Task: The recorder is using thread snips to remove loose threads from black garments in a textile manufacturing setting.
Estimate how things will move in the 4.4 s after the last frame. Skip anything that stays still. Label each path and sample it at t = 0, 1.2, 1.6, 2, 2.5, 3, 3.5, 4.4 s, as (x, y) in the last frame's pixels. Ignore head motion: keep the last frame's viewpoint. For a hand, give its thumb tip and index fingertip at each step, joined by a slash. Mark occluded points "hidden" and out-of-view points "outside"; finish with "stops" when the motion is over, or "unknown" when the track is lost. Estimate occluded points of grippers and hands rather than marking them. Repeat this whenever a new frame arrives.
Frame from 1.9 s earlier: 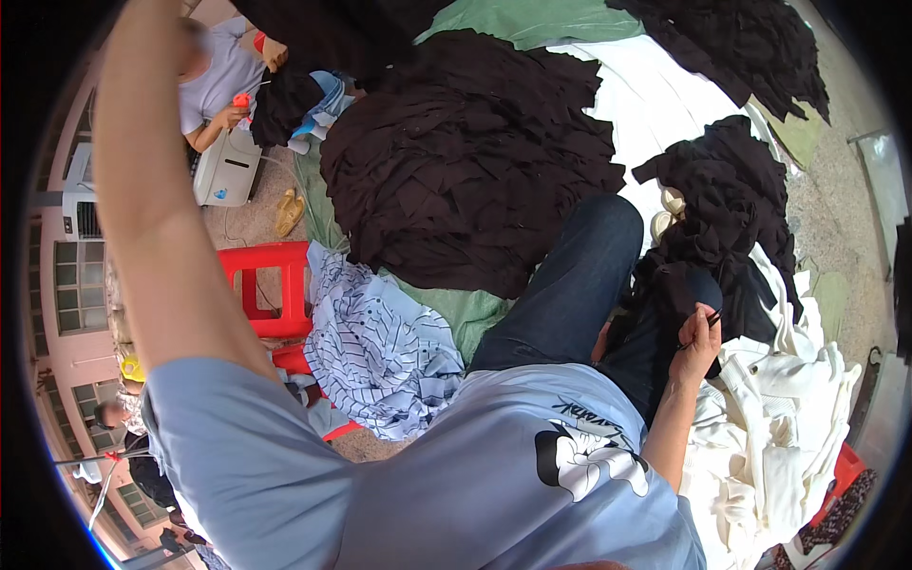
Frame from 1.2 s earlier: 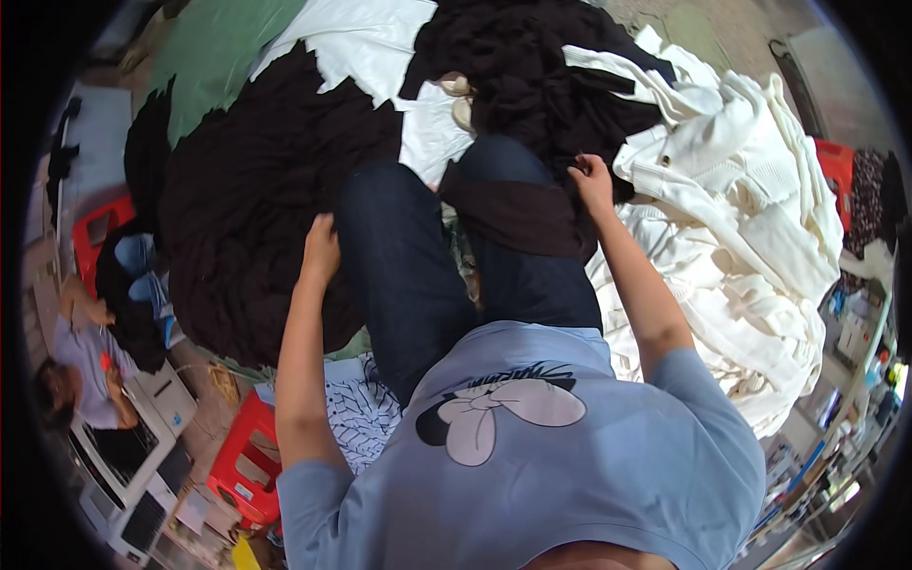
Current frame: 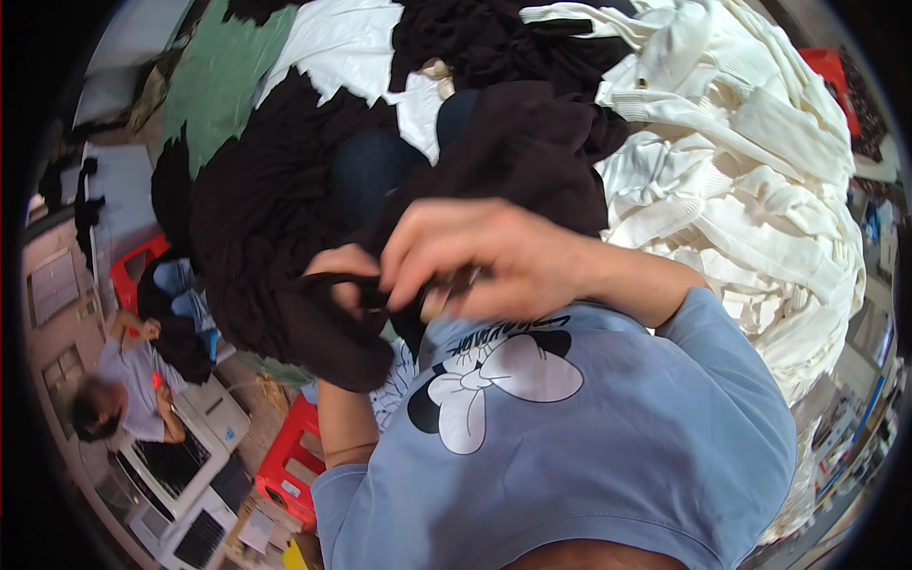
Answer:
thread snips: hidden (505, 85) (563, 97) (628, 120) (576, 130) (598, 133) (587, 131) (534, 128)
black garment: (477, 178) (467, 181) (357, 163) (439, 208) (480, 198) (492, 190) stops
left hand: (361, 278)/(356, 269) (405, 227)/(370, 173) (225, 296)/(208, 272) (422, 348)/(425, 339) (472, 138)/(471, 126) (460, 143)/(462, 117) (525, 125)/(526, 122) (519, 109)/(510, 112)
right hand: (436, 306)/(412, 299) (489, 91)/(499, 79) outside (628, 127)/(619, 116) (564, 134)/(567, 108) (584, 128)/(593, 121) (574, 131)/(579, 122) (538, 135)/(538, 130)

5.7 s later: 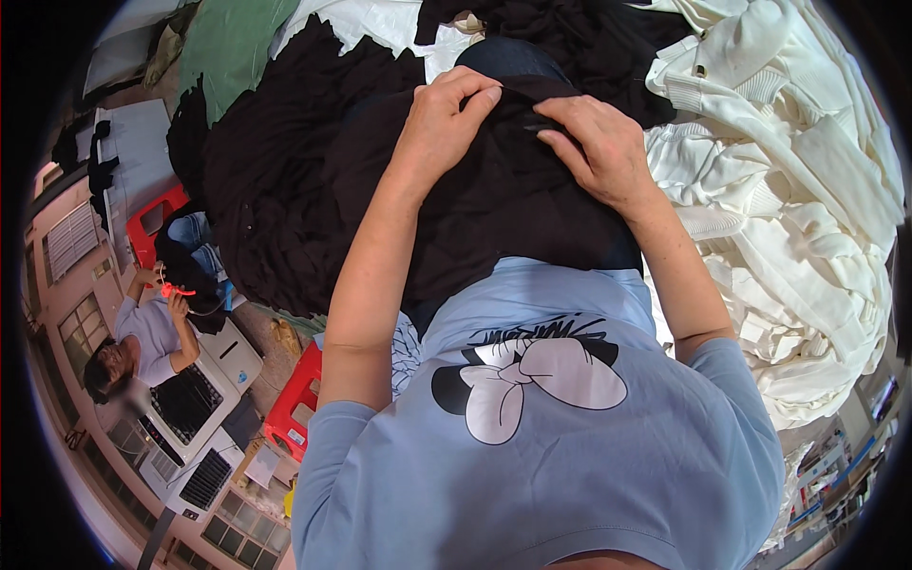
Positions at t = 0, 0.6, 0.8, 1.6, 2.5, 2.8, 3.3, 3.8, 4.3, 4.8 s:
thread snips: (540, 125) (528, 110) (529, 93) (523, 94) (518, 95) (556, 77) (571, 77) (551, 86) (546, 88) (591, 81)
black garment: (484, 192) (485, 189) (485, 186) (487, 190) (489, 193) (503, 185) (510, 173) stops
left hand: (494, 94)/(488, 88) (486, 78)/(496, 84) (490, 78)/(498, 83) (491, 80)/(498, 88) (496, 84)/(504, 93) (509, 81)/(504, 84) (528, 70)/(532, 76) (517, 80)/(516, 84) (517, 84)/(515, 90) (513, 88)/(511, 91)
right hand: (549, 130)/(552, 107) (532, 119)/(535, 101) (530, 107)/(536, 87) (521, 107)/(529, 89) (522, 101)/(528, 91) (565, 75)/(550, 69) (571, 88)/(573, 74) (552, 95)/(559, 81) (551, 99)/(558, 86) (575, 86)/(578, 74)

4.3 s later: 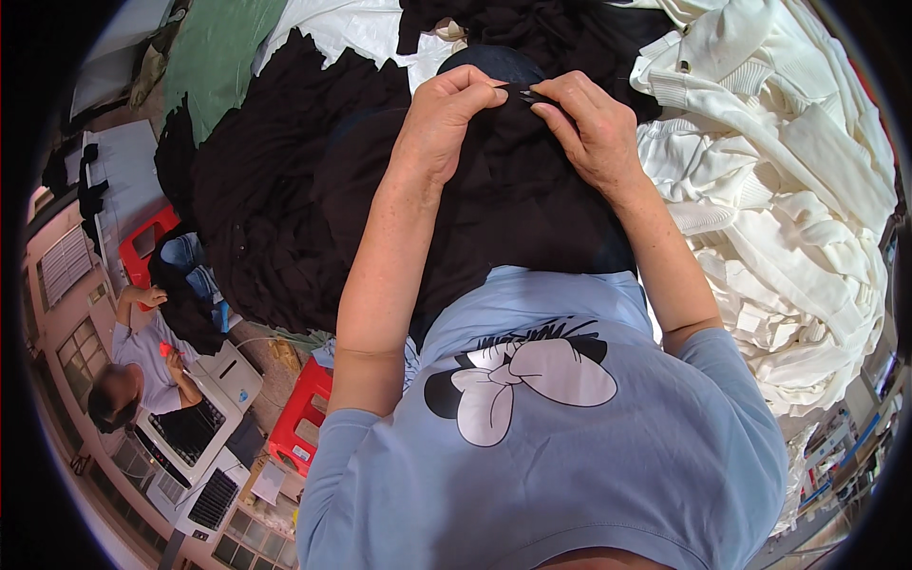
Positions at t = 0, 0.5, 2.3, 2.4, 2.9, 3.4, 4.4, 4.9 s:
thread snips: (532, 95) (576, 85) (562, 106) (562, 106) (558, 110) (557, 114) (633, 106) (632, 88)
black garment: (499, 192) (500, 188) (509, 198) (509, 198) (509, 200) (508, 201) (439, 224) (299, 105)
left hand: (502, 93)/(500, 99) (498, 97)/(497, 100) (536, 100)/(549, 106) (535, 100)/(548, 106) (535, 103)/(546, 107) (535, 103)/(545, 110) (397, 105)/(396, 99) (50, 274)/(57, 255)
right hand: (537, 105)/(543, 92) (560, 91)/(563, 78) (569, 118)/(575, 106) (570, 117)/(575, 106) (566, 118)/(573, 109) (565, 121)/(568, 113) (639, 96)/(617, 98) (639, 75)/(620, 77)

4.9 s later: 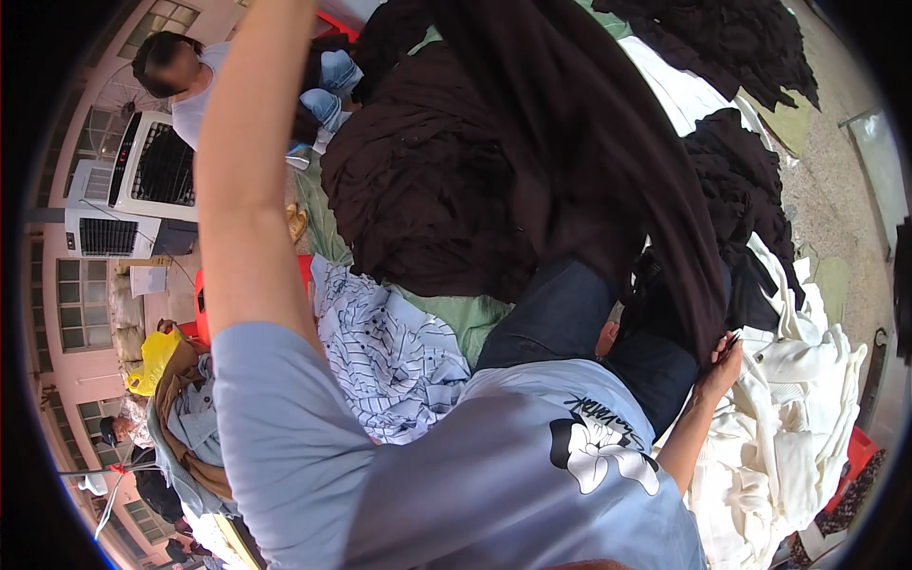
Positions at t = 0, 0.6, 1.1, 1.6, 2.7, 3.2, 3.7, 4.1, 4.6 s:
thread snips: (728, 343) (731, 347) hidden hidden (738, 380) (825, 367) (814, 341) (798, 310) (758, 250)
black garment: (591, 135) (481, 29) hidden hidden hidden hidden hidden hidden hidden
black garment: hidden hidden hidden (682, 278) (692, 308) (738, 254) (784, 167) (693, 213) (615, 311)
left hand: outside outside (526, 180)/(525, 169) (487, 244)/(489, 243) (669, 292)/(700, 285) (751, 185)/(756, 190) unknown
right hand: (740, 341)/(729, 332) (745, 349)/(729, 334) (699, 320)/(706, 315) (714, 269)/(719, 271) (728, 370)/(729, 368) (818, 357)/(817, 353) unknown

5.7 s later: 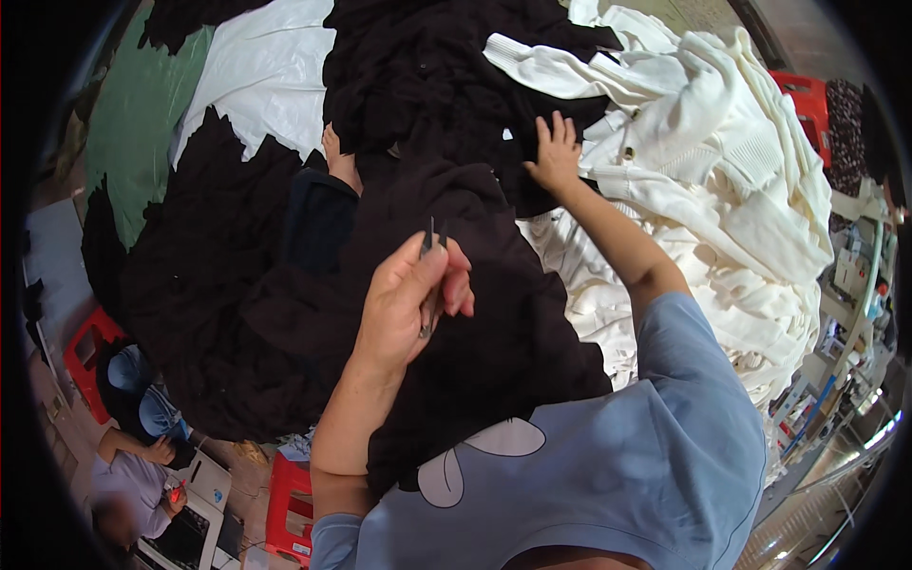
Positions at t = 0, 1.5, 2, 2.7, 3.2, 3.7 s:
thread snips: (432, 271) (233, 454) (238, 469) (495, 386) (501, 445) (505, 486)
black garment: (513, 128) (332, 477) (405, 391) (415, 423) (418, 417) (411, 422)
left hand: (436, 244)/(463, 264) (197, 460)/(201, 458) (215, 476)/(216, 472) (366, 426)/(266, 421) (491, 525)/(497, 506) (323, 383)/(300, 342)
right hand: (526, 162)/(539, 118) (843, 442)/(874, 362) (505, 407)/(462, 356) (467, 397)/(446, 371) (715, 223)/(708, 202) (491, 467)/(439, 473)

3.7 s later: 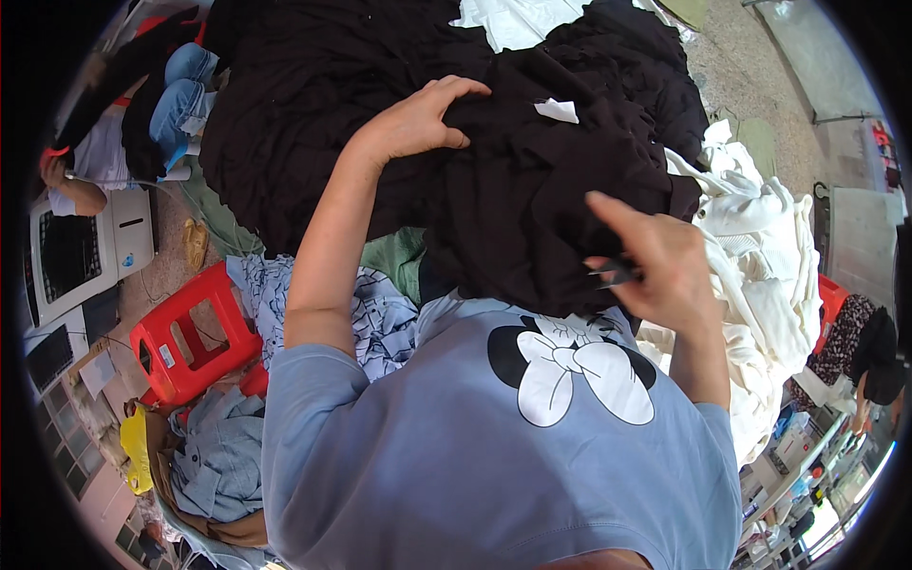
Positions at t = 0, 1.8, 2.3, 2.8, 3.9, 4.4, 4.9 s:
thread snips: (616, 274) hidden (685, 217) (673, 162) (724, 227) (732, 219) (663, 198)
black garment: (549, 192) (585, 160) (583, 192) (562, 196) (629, 183) (608, 184) (605, 192)
left hand: (462, 140)/(490, 98) (741, 297)/(767, 286) (532, 220)/(539, 203) (681, 199)/(684, 165) (621, 193)/(642, 184) (648, 208)/(644, 199) (647, 177)/(644, 177)
right hand: (595, 266)/(600, 201) (740, 205)/(733, 191) (663, 219)/(661, 214) (659, 155)/(673, 138) (719, 203)/(729, 196) (730, 200)/(734, 192) (663, 207)/(670, 199)

